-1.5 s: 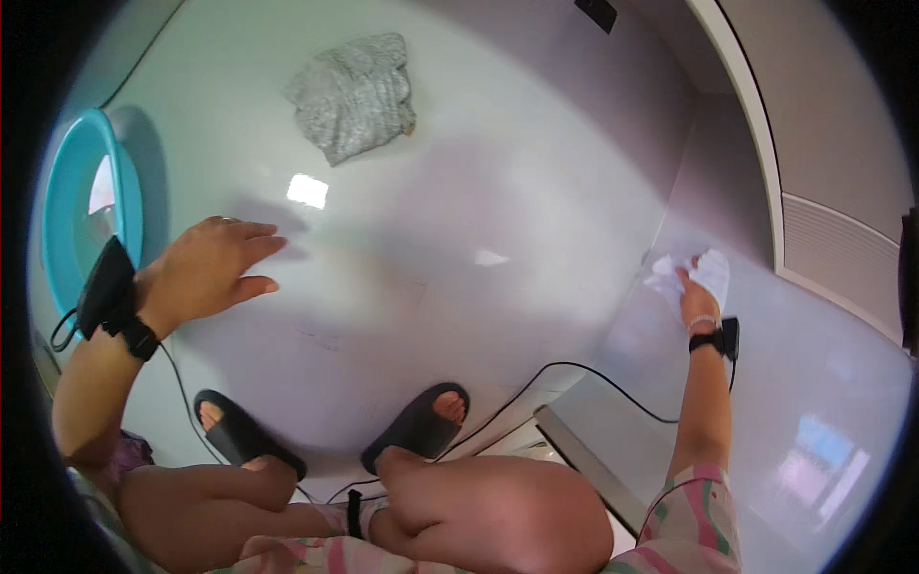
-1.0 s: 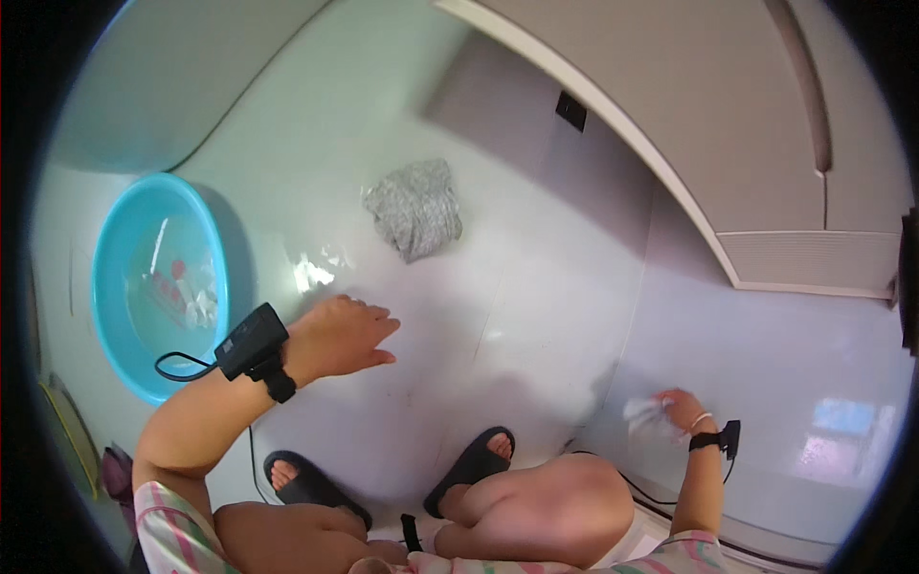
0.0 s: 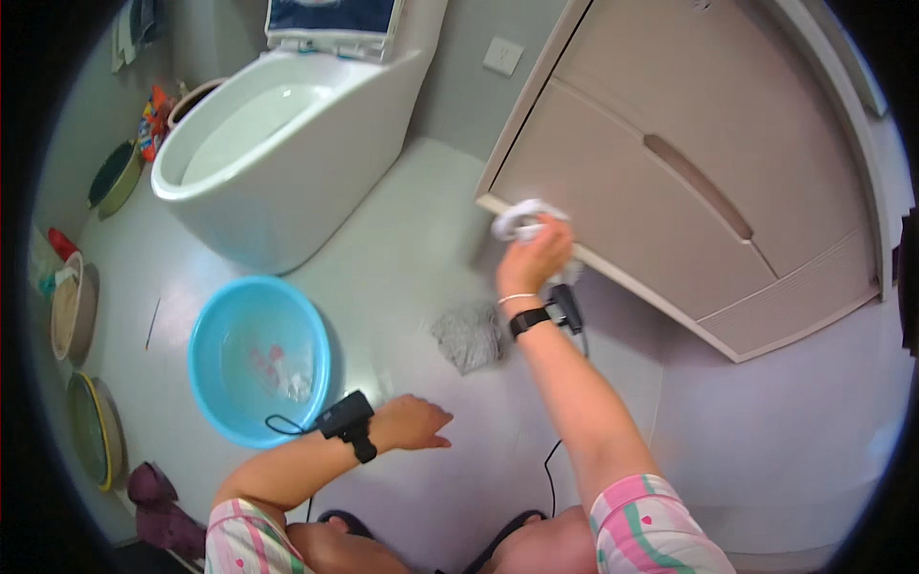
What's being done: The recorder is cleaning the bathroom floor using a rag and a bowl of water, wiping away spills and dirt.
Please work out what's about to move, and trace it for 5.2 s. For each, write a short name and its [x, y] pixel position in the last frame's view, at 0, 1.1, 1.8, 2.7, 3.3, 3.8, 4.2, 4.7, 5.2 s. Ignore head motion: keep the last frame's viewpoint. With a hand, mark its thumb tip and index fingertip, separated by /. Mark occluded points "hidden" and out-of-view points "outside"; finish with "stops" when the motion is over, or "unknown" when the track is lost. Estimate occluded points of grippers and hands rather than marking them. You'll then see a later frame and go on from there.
grey rag: [470, 337] [470, 337] [490, 321] [624, 510] [566, 414] [587, 451] [593, 427] [615, 390] [585, 348]
left hand: [450, 442]/[445, 417] [444, 449]/[439, 430] [455, 446]/[458, 415] [498, 533]/[494, 534] [491, 526]/[484, 527] [506, 518]/[504, 519] [508, 522]/[503, 524] [515, 518]/[515, 514] [548, 512]/[551, 502]

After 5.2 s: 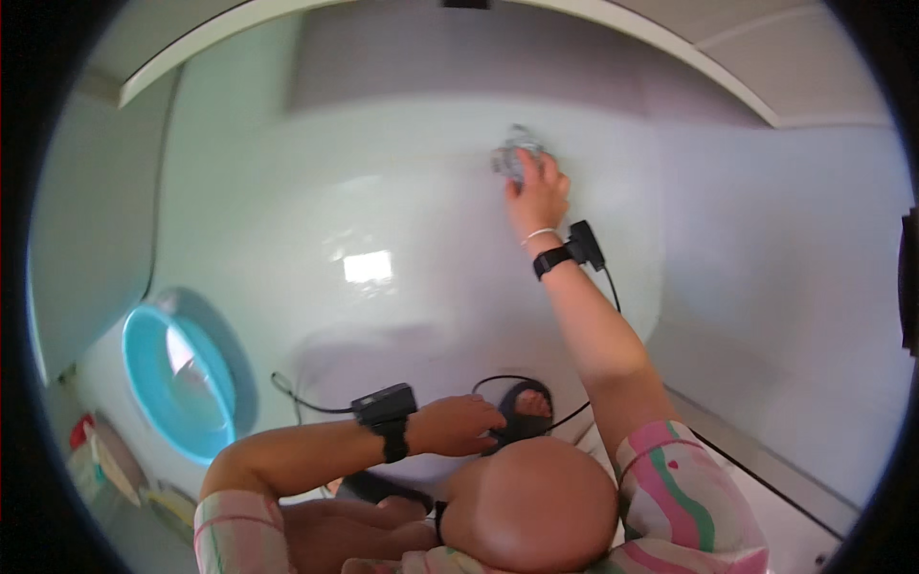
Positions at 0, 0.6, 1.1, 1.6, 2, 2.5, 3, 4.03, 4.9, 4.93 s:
grey rag: [518, 154] [431, 199] [476, 100] [289, 335] [302, 278] [145, 349] [126, 412] [147, 335] [126, 360] [128, 361]
left hand: [493, 445]/[503, 422] [468, 454]/[482, 428] [477, 441]/[500, 416] [460, 446]/[477, 423] [462, 447]/[480, 420] [293, 465]/[252, 349] [94, 422]/[79, 376] unknown
right hand: [511, 184]/[521, 156] [449, 188]/[439, 164] [461, 128]/[493, 90] [319, 327]/[294, 309] [316, 239]/[284, 261] [183, 397]/[159, 298] [127, 412]/[107, 337] [262, 172]/[271, 155] [122, 364]/[96, 314] [123, 365]/[96, 313]

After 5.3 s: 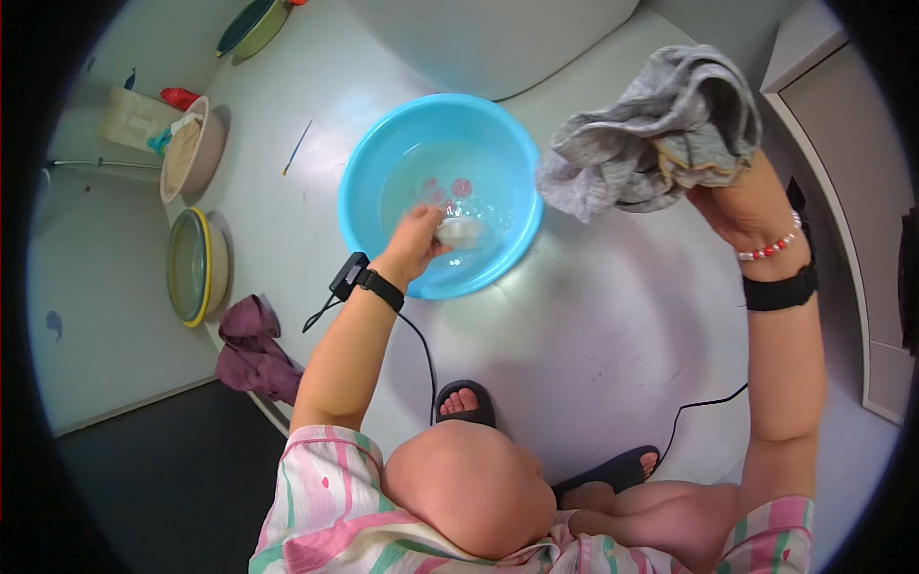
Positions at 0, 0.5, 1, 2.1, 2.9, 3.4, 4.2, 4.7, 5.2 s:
grey rag: [653, 136] [489, 181] [487, 208] [487, 208] [487, 208] [487, 208] hidden hidden hidden
small thin white wipe: [458, 230] [454, 254] [400, 194] [637, 209] [652, 184] [701, 237] [728, 468] [786, 394] [772, 303]
left hand: [450, 206]/[455, 210] [466, 265]/[455, 257] [390, 169]/[394, 192] [594, 181]/[595, 160] [535, 145]/[536, 135] [651, 249]/[639, 199] [667, 311]/[675, 295] [591, 255]/[605, 193] [574, 257]/[578, 186]
right hand: [683, 134]/[666, 107] [476, 197]/[468, 182] [489, 247]/[490, 220] [589, 213]/[578, 209] [676, 184]/[662, 199] [658, 213]/[643, 211] [736, 473]/[732, 472] [774, 389]/[779, 392] [743, 320]/[755, 307]

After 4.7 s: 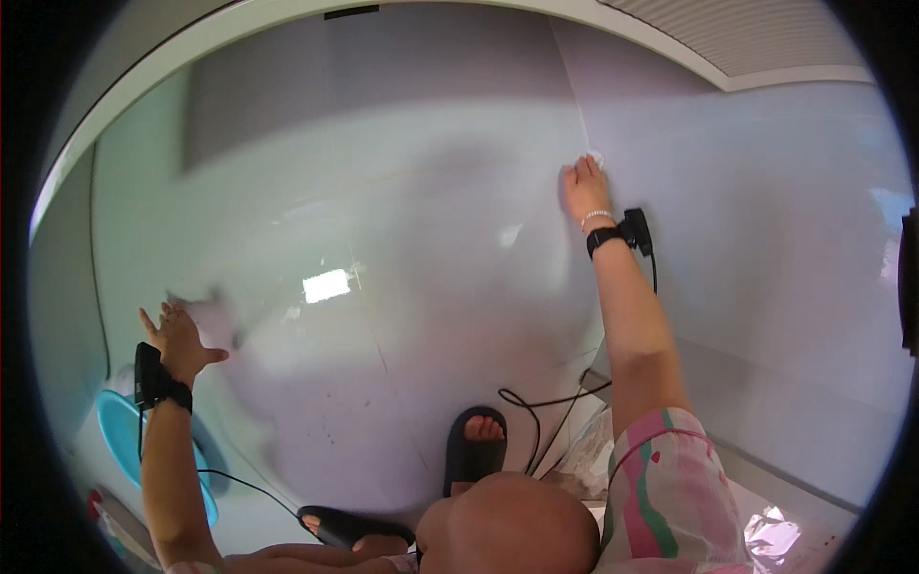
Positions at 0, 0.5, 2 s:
small thin white wipe: [593, 161] [395, 153] [514, 294]
left hand: [224, 356]/[177, 302] [223, 369]/[170, 317] [215, 366]/[187, 327]
right hand: [571, 169]/[583, 161] [405, 193]/[407, 159] [523, 310]/[522, 299]

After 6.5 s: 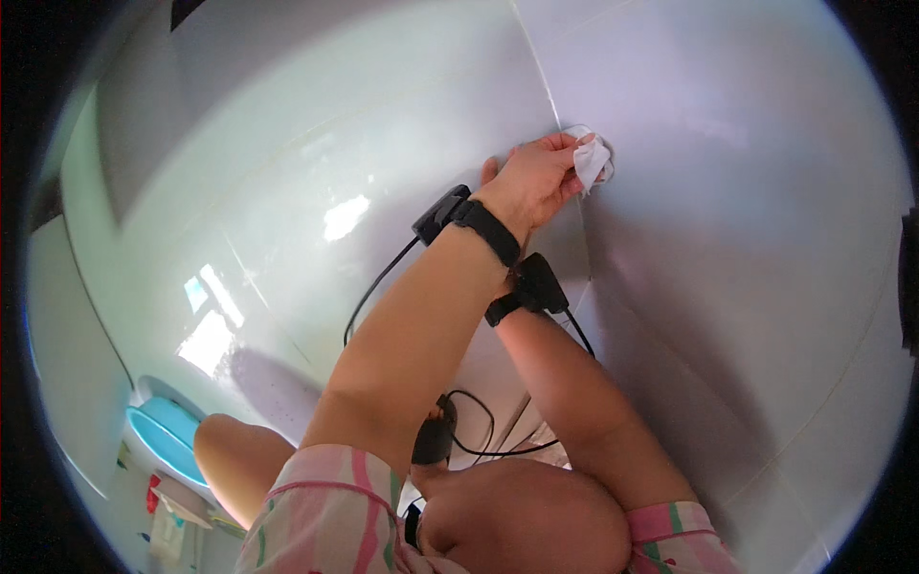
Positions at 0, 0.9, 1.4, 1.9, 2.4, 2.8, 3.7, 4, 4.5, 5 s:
small thin white wipe: [590, 159] [596, 185] [596, 181] [487, 39] [444, 59] [159, 249] [197, 408] [374, 151] [294, 170] [236, 190]
left hand: [587, 139]/[592, 147] [597, 147]/[593, 164] [601, 143]/[598, 163] [514, 59]/[496, 44] [512, 120]/[470, 72] [207, 244]/[176, 245] [207, 441]/[194, 400] [205, 479]/[193, 452] [235, 488]/[222, 467] [246, 479]/[239, 456]

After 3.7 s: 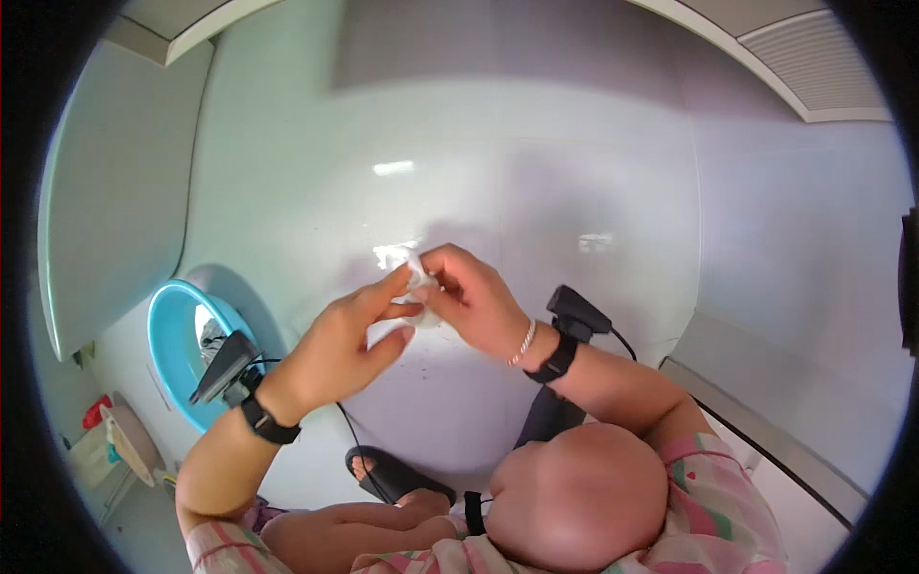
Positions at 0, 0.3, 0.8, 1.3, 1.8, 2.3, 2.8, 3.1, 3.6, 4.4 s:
small thin white wipe: [416, 288] [629, 176] [578, 158] [520, 143] [506, 119] [672, 175] [464, 185] [670, 96] hidden hidden
left hand: [398, 334]/[411, 280] [319, 398]/[321, 356] [366, 420]/[366, 385] [395, 409]/[396, 378] [382, 406]/[383, 377] [360, 385]/[354, 356] [365, 276]/[315, 215] [378, 274]/[321, 216] [373, 281]/[316, 222] [380, 269]/[329, 214]
right hand: [423, 304]/[416, 272] [633, 190]/[642, 172] [407, 197]/[412, 157] [493, 179]/[508, 145] [482, 145]/[507, 114] [637, 164]/[669, 164] [468, 236]/[457, 193] [646, 78]/[659, 80] [366, 223]/[349, 205] [428, 225]/[421, 181]

